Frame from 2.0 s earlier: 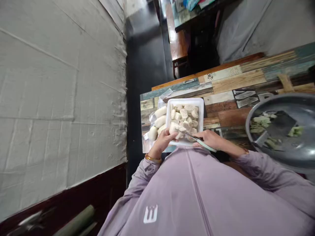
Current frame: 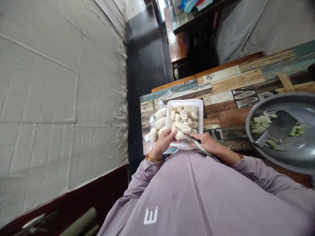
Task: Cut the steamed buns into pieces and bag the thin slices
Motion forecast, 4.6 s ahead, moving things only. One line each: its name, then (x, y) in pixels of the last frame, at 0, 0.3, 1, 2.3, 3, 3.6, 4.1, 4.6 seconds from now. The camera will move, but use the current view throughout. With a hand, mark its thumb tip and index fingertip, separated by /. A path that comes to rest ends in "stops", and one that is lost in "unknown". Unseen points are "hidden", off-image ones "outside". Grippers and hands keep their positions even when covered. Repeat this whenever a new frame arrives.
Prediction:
partly cut white steamed bun: (180, 132) (179, 133) (179, 134) (174, 127) (174, 127) (174, 127) (172, 125) (177, 131)
left hand: (178, 131)/(182, 130) (177, 131)/(179, 129) (180, 133)/(180, 133) (174, 129)/(173, 128) (175, 129)/(175, 130) (176, 128)/(178, 130) (174, 127)/(173, 127) (178, 132)/(179, 133)

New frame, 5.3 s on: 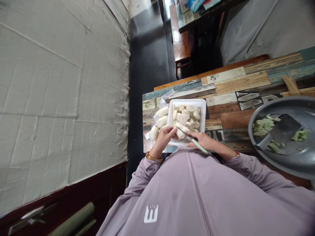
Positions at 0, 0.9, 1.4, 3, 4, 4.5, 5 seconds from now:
green-handled scissors: (193, 140) (194, 142) (194, 141) (198, 134) (188, 132) (183, 136) (188, 135)
left hand: (179, 129)/(178, 134) (182, 132)/(180, 135) (181, 132)/(179, 133) (176, 133)/(174, 130) (149, 134)/(148, 132) (156, 135)/(151, 133) unknown
right hand: (187, 145)/(183, 136) (190, 147)/(189, 145) (192, 149)/(188, 143) (191, 136)/(192, 135) (182, 134)/(185, 134) (175, 138)/(179, 136) (182, 139)/(184, 135)

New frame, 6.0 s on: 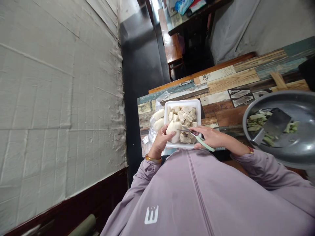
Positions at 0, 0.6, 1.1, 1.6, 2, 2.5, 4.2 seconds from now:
white steamed bun: (174, 132) (176, 134) (177, 135) (179, 138) (178, 140) (174, 136) (175, 136)
left hand: (175, 132)/(175, 125) (179, 132)/(179, 127) (179, 135)/(179, 129) (183, 138)/(183, 132) (183, 139)/(182, 134) (174, 134)/(176, 129) (175, 135)/(177, 130)
right hand: (194, 147)/(187, 130) (194, 145)/(189, 134) (197, 149)/(192, 135) (193, 149)/(187, 135) (194, 146)/(190, 142) (197, 148)/(192, 137) (195, 146)/(191, 137)

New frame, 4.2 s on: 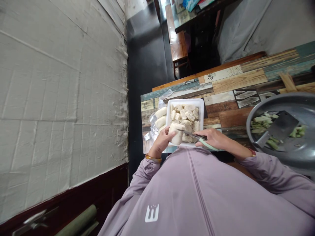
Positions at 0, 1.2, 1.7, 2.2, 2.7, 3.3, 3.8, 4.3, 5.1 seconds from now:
white steamed bun: (176, 134) (179, 138) (178, 139) (178, 140) (177, 138) (174, 135) (176, 136) (177, 138) (176, 135)
left hand: (176, 133)/(178, 128) (181, 137)/(182, 131) (181, 137)/(182, 131) (182, 139)/(181, 134) (178, 137)/(179, 132) (175, 134)/(175, 127) (179, 137)/(179, 132) (180, 138)/(180, 133) (176, 133)/(179, 129)
right hand: (196, 144)/(192, 135) (192, 148)/(187, 134) (193, 145)/(189, 137) (192, 148)/(187, 136) (193, 141)/(192, 136) (196, 149)/(191, 135) (196, 152)/(189, 135) (194, 151)/(189, 142) (195, 148)/(191, 138)

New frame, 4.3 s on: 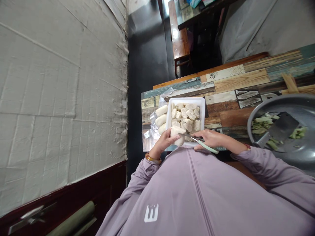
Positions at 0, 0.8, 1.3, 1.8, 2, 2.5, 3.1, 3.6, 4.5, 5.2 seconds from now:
green-handled scissors: (199, 141) (199, 140) (199, 140) (195, 139) (195, 140) (193, 137) (201, 138) (200, 140) (200, 141) (197, 141)
white steamed bun: (178, 136) (177, 133) (178, 133) (179, 136) (179, 136) (179, 136) (177, 130) (178, 129) (177, 133) (179, 133)
left hand: (181, 136)/(181, 132) (177, 131)/(180, 127) (178, 133)/(180, 127) (181, 135)/(183, 131) (181, 135)/(183, 131) (182, 137)/(182, 133) (178, 129)/(179, 123) (181, 132)/(180, 126) (180, 135)/(181, 130) (181, 136)/(183, 133)
right hand: (195, 149)/(190, 141) (195, 147)/(192, 137) (196, 149)/(192, 135) (191, 148)/(186, 135) (191, 146)/(186, 137) (190, 142)/(191, 141) (198, 146)/(194, 134) (197, 148)/(192, 135) (195, 146)/(192, 140) (193, 150)/(187, 136)

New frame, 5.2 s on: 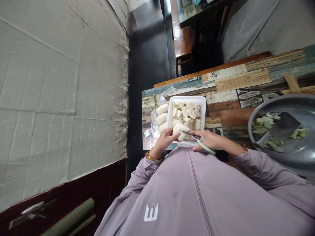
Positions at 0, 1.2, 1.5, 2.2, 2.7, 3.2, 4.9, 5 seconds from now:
white steamed bun: (180, 132) (180, 131) (181, 134) (179, 132) (175, 126) stops
left hand: (182, 134)/(183, 131) (179, 132)/(179, 129) (180, 134)/(184, 131) (179, 133)/(180, 128) (176, 129)/(175, 122) (178, 129)/(177, 124) stops
right hand: (194, 149)/(187, 135) (194, 147)/(191, 135) (191, 148)/(189, 139) (190, 140)/(188, 135) (195, 143)/(191, 131) (193, 148)/(188, 131) (193, 142)/(191, 136) unknown

